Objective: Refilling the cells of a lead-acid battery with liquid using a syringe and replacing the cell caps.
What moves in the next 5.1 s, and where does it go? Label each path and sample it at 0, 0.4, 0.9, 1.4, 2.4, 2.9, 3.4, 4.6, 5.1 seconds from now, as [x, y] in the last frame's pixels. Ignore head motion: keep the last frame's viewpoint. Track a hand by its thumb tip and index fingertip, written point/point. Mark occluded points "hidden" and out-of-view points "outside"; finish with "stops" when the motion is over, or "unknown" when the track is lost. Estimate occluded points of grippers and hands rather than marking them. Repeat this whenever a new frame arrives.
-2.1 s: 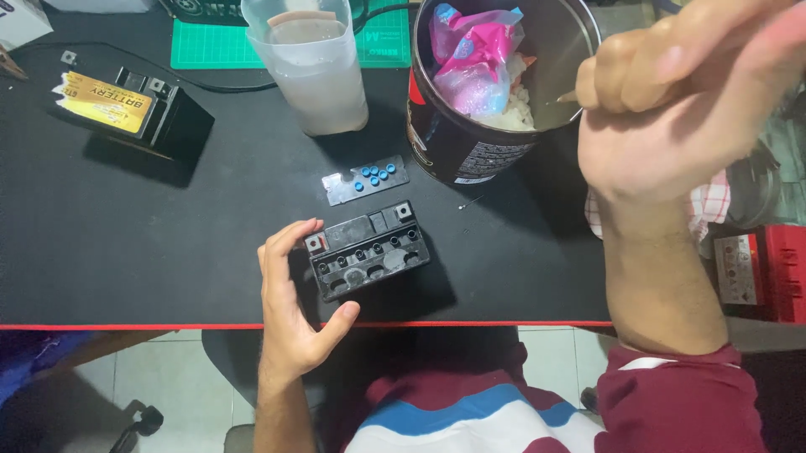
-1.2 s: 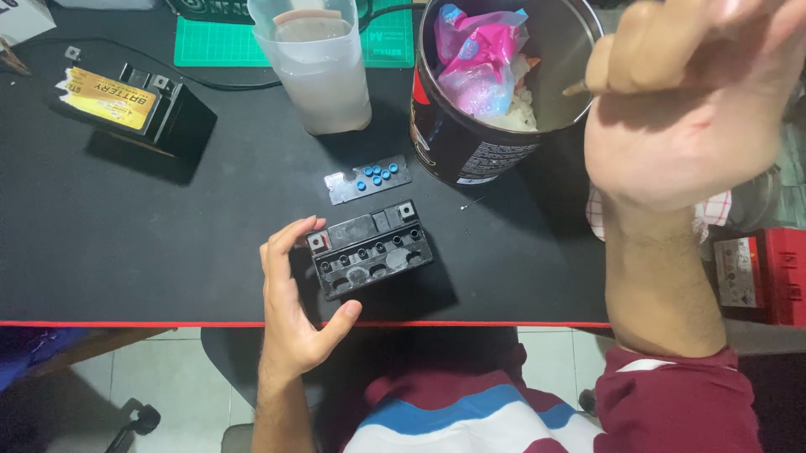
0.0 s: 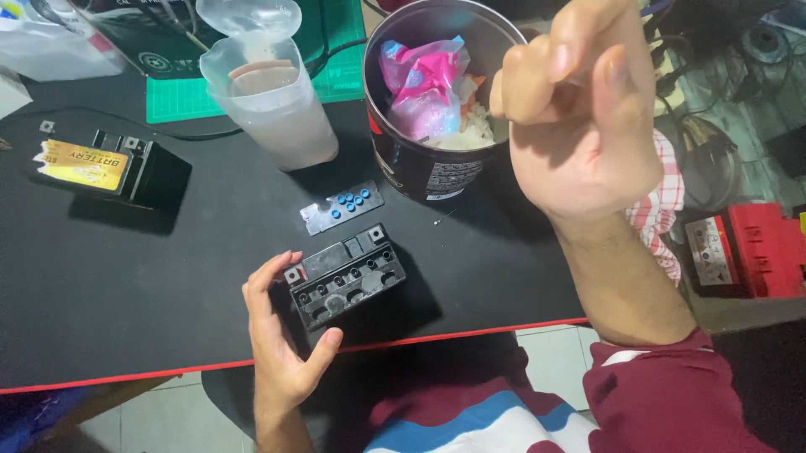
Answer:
clear plastic syringe: [567, 78] [586, 88] [492, 163] [367, 240] [366, 254] [365, 254] [364, 253] [392, 247] hidden
left hand: [336, 327]/[289, 259] [336, 327]/[289, 258] [335, 323]/[286, 259] [332, 326]/[284, 259] [337, 295]/[337, 251] [332, 242]/[343, 264] [329, 233]/[345, 258] [308, 212]/[323, 243] [295, 232]/[322, 243]
right hand: [609, 61]/[564, 70] [670, 64]/[583, 77] [556, 207]/[553, 177] [377, 241]/[368, 256] [364, 265]/[359, 272] [366, 262]/[352, 250] [364, 256]/[369, 253] [375, 256]/[403, 248] [365, 258]/[386, 254]

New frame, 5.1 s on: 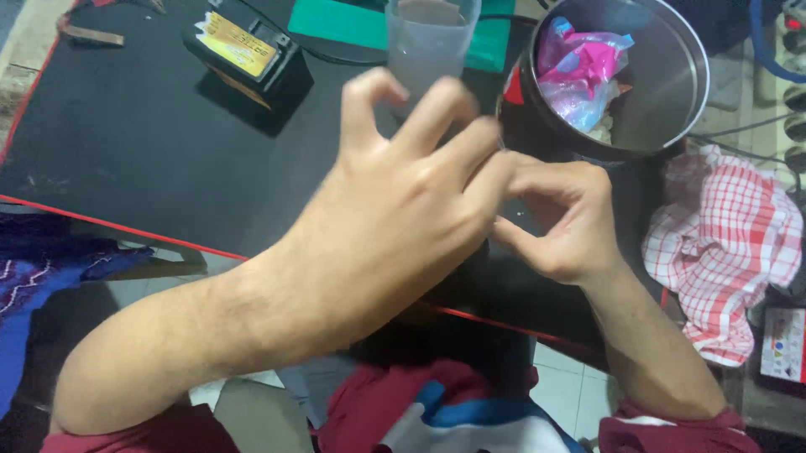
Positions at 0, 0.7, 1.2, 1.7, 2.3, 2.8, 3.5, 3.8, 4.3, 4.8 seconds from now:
clear plastic syringe: hidden hidden hidden hidden [510, 208] [501, 204] [504, 203] [505, 208] [488, 188] [492, 196]
left hand: [451, 160]/[473, 178] [485, 144]/[489, 170] [456, 155]/[463, 187] [478, 145]/[475, 182] [480, 146]/[500, 161] [503, 163]/[496, 196] [509, 167]/[499, 200] [500, 182]/[502, 203] [498, 174]/[503, 197] [495, 192]/[497, 198]
right hand: [474, 216]/[494, 219] [497, 211]/[499, 215] [482, 211]/[490, 216] [482, 219]/[497, 217] [483, 195]/[496, 189] [485, 215]/[478, 208] [484, 221]/[471, 211] [491, 218]/[483, 227] [483, 216]/[458, 218] [486, 208]/[471, 227]

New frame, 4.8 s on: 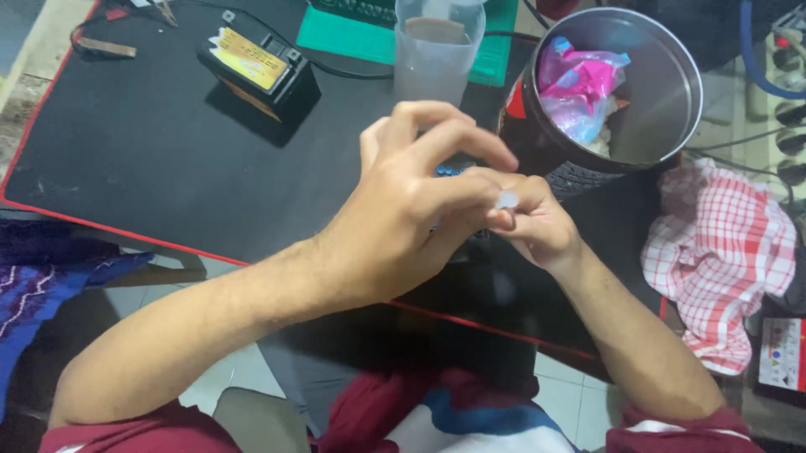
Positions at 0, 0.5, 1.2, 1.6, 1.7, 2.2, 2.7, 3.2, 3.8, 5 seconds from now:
clear plastic syringe: [500, 204] [496, 204] [503, 205] [508, 216] [510, 206] [494, 209] outside outside outside [729, 42]
left hand: [505, 200]/[507, 205] [500, 202]/[497, 199] [497, 198]/[506, 197] [512, 191]/[513, 211] [513, 188]/[511, 210] [492, 211]/[510, 189] [525, 217]/[519, 145] [674, 135]/[690, 104] [676, 110]/[646, 99] [666, 75]/[661, 59]
right hand: [493, 215]/[478, 233] [491, 218]/[478, 231] [493, 222]/[457, 214] [492, 227]/[493, 223] [490, 226]/[503, 225] [479, 233]/[459, 225] outside/[749, 224] unknown

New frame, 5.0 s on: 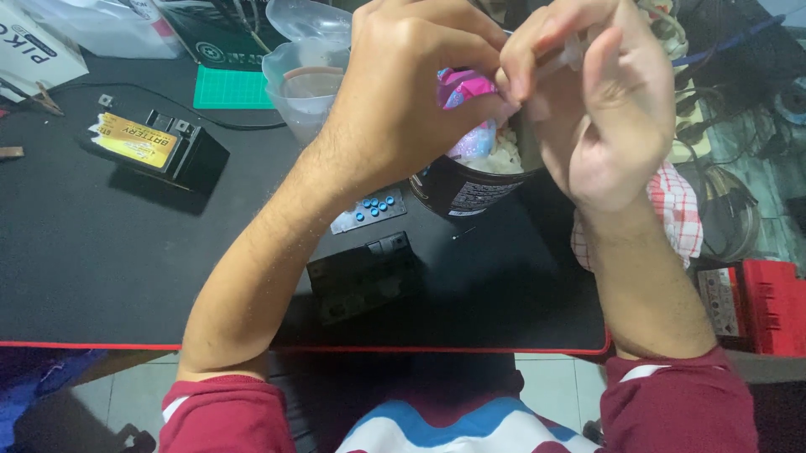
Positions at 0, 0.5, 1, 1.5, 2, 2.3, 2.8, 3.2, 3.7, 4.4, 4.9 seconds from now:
clear plastic syringe: [548, 67] [565, 79] [562, 96] [544, 117] [570, 111] [576, 112] [583, 114] [550, 115] [539, 130] [435, 247] [391, 265]
left hand: [516, 96]/[503, 85] [503, 104]/[489, 106] [498, 96]/[488, 106] [515, 79]/[502, 110] [520, 81]/[509, 115] [516, 83]/[507, 122] [512, 91]/[501, 126] [505, 89]/[498, 124] [511, 102]/[505, 135] [371, 260]/[349, 208] [338, 292]/[321, 261]
right hand: [606, 40]/[550, 50] [729, 35]/[696, 44] [692, 79]/[666, 110] [605, 115]/[582, 146] [624, 118]/[603, 146] [621, 132]/[614, 150] [708, 156]/[667, 168] [633, 100]/[578, 113] [600, 111]/[565, 155] [460, 235]/[440, 220] [400, 256]/[394, 245]

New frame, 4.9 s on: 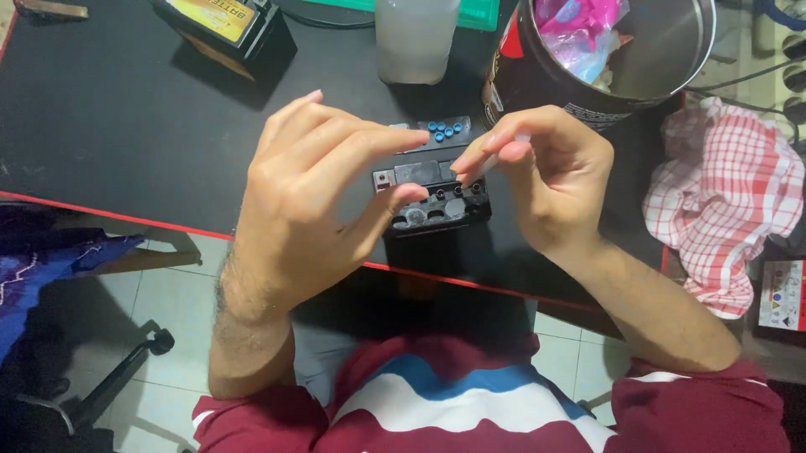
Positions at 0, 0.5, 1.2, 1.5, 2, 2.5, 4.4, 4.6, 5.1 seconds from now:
clear plastic syringe: [487, 164] [483, 164] [489, 164] [492, 164] [496, 164] hidden hidden hidden [523, 158]
left hand: [427, 181]/[418, 142] [464, 160]/[490, 149] [485, 140]/[481, 161] [491, 109]/[495, 147] [503, 99]/[491, 138] [478, 123]/[494, 153] [503, 112]/[568, 108] [527, 121]/[574, 106] [514, 110]/[559, 113]
right hand: [509, 147]/[489, 147] [484, 162]/[468, 159] [466, 170]/[483, 182] [478, 166]/[493, 180] [473, 170]/[491, 174] [474, 169]/[514, 182] [484, 178]/[494, 161] [489, 191]/[485, 168] [488, 184]/[503, 165]

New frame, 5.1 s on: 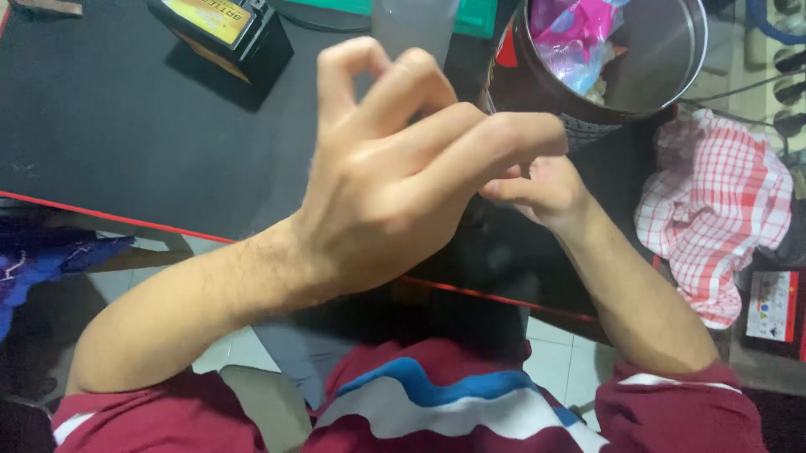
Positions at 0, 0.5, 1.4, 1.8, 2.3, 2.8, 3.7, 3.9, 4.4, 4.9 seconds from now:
clear plastic syringe: [516, 167] [502, 160] [500, 158] [491, 162] [500, 157] [508, 167] [481, 172] [545, 143] outside outside
left hand: [502, 124]/[548, 127] [457, 128]/[529, 130] [474, 111]/[541, 116] [452, 117]/[526, 114] [487, 120]/[535, 114] [491, 119]/[551, 105] [405, 182]/[391, 139] [409, 158]/[394, 116] [667, 73]/[663, 39] [666, 59]/[648, 47]
right hand: [483, 191]/[498, 172] [481, 191]/[496, 163] [479, 187]/[485, 172] [478, 183]/[489, 186] [477, 185]/[512, 180] [480, 190]/[514, 183] [462, 194]/[450, 184] [521, 179]/[494, 152] outside outside

